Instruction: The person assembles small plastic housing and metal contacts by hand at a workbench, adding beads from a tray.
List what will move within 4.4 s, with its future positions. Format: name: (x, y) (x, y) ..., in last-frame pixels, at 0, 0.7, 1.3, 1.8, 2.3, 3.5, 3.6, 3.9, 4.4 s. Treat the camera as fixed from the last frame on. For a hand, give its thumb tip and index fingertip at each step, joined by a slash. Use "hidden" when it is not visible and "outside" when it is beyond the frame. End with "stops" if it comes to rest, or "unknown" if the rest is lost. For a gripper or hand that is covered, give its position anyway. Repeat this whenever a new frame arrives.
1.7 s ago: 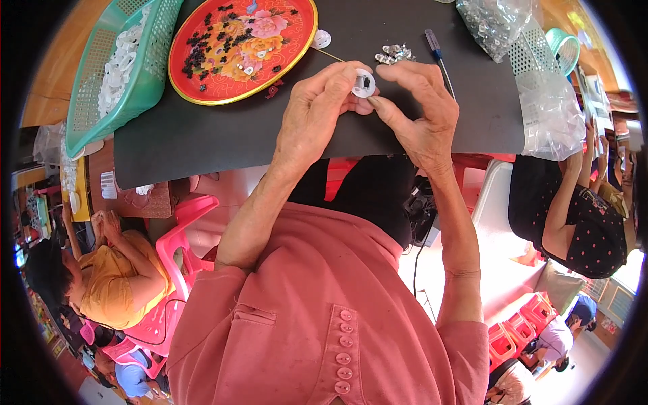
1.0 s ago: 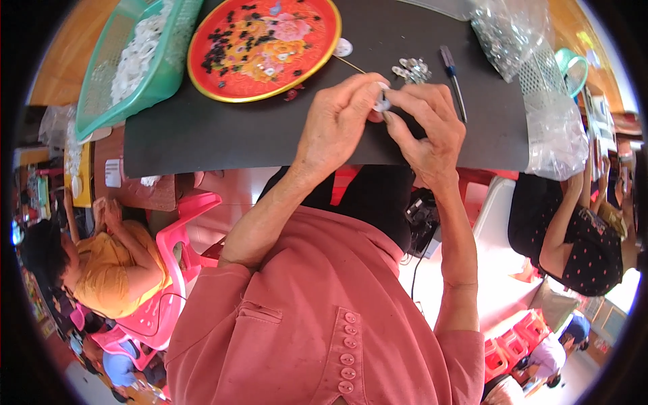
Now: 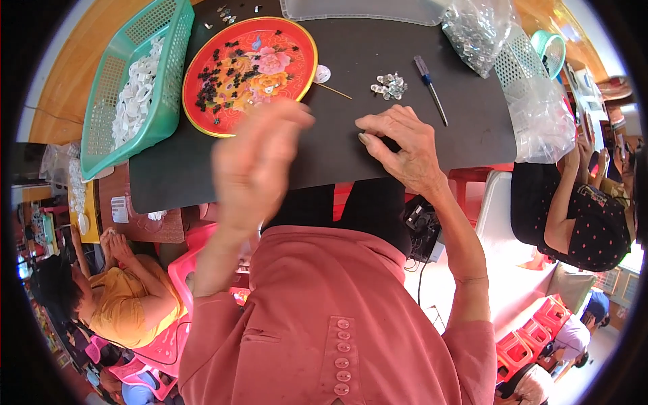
white round plastic housing: (321, 74) (323, 72) (354, 94) (360, 107) (361, 111) (354, 127) stops
left hand: (287, 127)/(300, 114) (342, 137)/(350, 129) (336, 105)/(348, 94) (345, 109)/(361, 99) (346, 113)/(358, 101) (336, 124)/(350, 113) stops
right hand: (368, 136)/(364, 126) (321, 77)/(313, 42) (361, 108)/(362, 78) (369, 125)/(367, 105) (374, 119)/(368, 102) (405, 68)/(394, 57) (401, 69)/(389, 59) (404, 63)/(398, 52) (402, 69)/(391, 57)

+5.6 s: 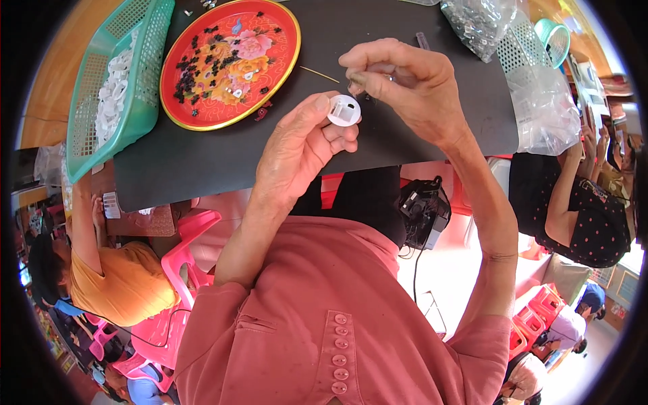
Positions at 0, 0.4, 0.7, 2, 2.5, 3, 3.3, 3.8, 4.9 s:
small metal contact: (351, 83) (335, 104) (339, 106) (340, 110) hidden hidden hidden hidden (341, 112)
left hand: (317, 98)/(341, 99) (314, 92)/(343, 96) (320, 93)/(349, 96) (321, 98)/(348, 101) (314, 92)/(351, 99) (317, 94)/(352, 100) (322, 97)/(352, 100) (326, 97)/(354, 106) (316, 95)/(345, 97)
right hand: (361, 76)/(349, 63) (347, 98)/(335, 88) (348, 99)/(336, 87) (362, 103)/(352, 91) (357, 114)/(346, 103) (359, 114)/(348, 103) (367, 113)/(358, 100) (364, 114)/(343, 87) (366, 112)/(355, 84)

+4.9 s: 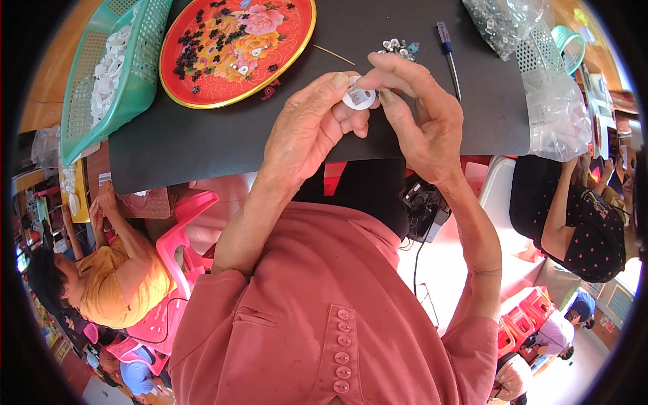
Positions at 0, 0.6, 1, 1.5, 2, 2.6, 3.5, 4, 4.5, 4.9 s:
left hand: (331, 76)/(362, 81) (340, 79)/(365, 88) (331, 76)/(362, 81) (331, 80)/(361, 83) (324, 77)/(360, 79) (325, 83)/(359, 82) (335, 86)/(363, 82) (349, 95)/(372, 111) (352, 97)/(376, 109) (353, 96)/(377, 107)
right hand: (383, 99)/(376, 68) (376, 97)/(355, 67) (395, 75)/(379, 45) (363, 103)/(340, 77) (404, 67)/(390, 43) (374, 88)/(352, 67) (361, 49)/(343, 33) (231, 50)/(224, 45) (228, 63)/(226, 56) (233, 58)/(226, 52)

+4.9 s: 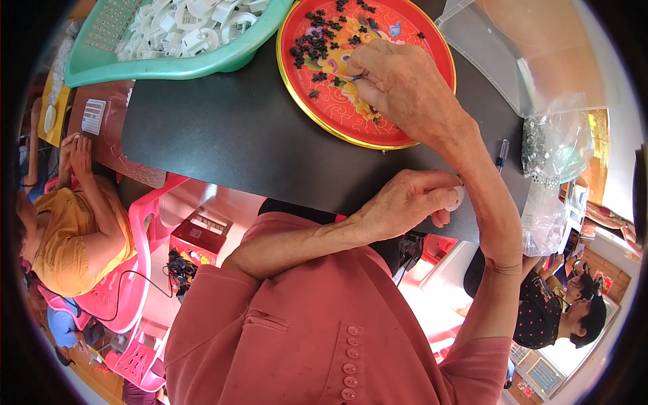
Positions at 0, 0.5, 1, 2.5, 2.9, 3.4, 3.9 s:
white round plastic housing: (455, 197) (454, 197) (451, 185) stops
small black bead: hidden hidden (468, 140) hidden (463, 182) stops
left hand: (456, 193)/(458, 202) (456, 191)/(460, 199) (446, 171)/(457, 170) (450, 174)/(454, 172) (447, 166)/(455, 173) stops
right hand: (364, 81)/(359, 70) (374, 90)/(370, 79) (471, 147)/(471, 138) (462, 191)/(463, 188) (468, 184)/(469, 180) (463, 187)/(463, 182) (464, 188)/(465, 183)

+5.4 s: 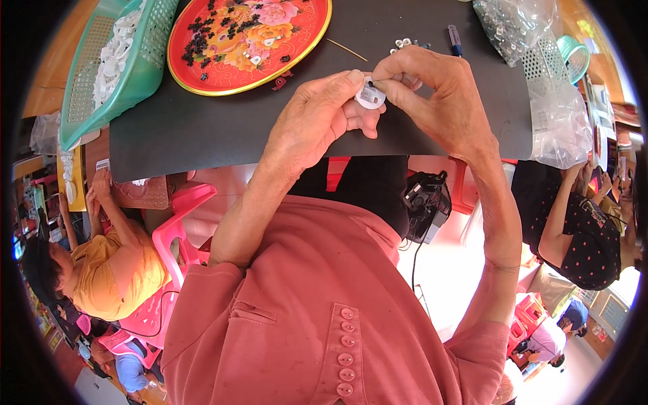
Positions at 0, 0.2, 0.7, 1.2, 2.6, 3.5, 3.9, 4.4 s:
white round plastic housing: (371, 94) (370, 93) (369, 88) (366, 89) (380, 93) stops
small metal contact: (369, 95) (368, 94) (367, 89) (365, 90) (377, 93) (378, 88) stops
small black bead: (371, 84) (371, 83) (368, 78) hidden (381, 86) (381, 80) stops
left hand: (351, 72)/(381, 89) (350, 70)/(382, 84) (347, 67)/(380, 91) (345, 67)/(370, 94) (362, 75)/(387, 81) (365, 68)/(388, 76) stops
right hand: (389, 84)/(385, 79) (386, 85)/(385, 81) (384, 82)/(381, 74) (374, 103)/(374, 76) (383, 107)/(392, 79) (382, 100)/(390, 77) (381, 103)/(389, 81) (386, 102)/(393, 76)

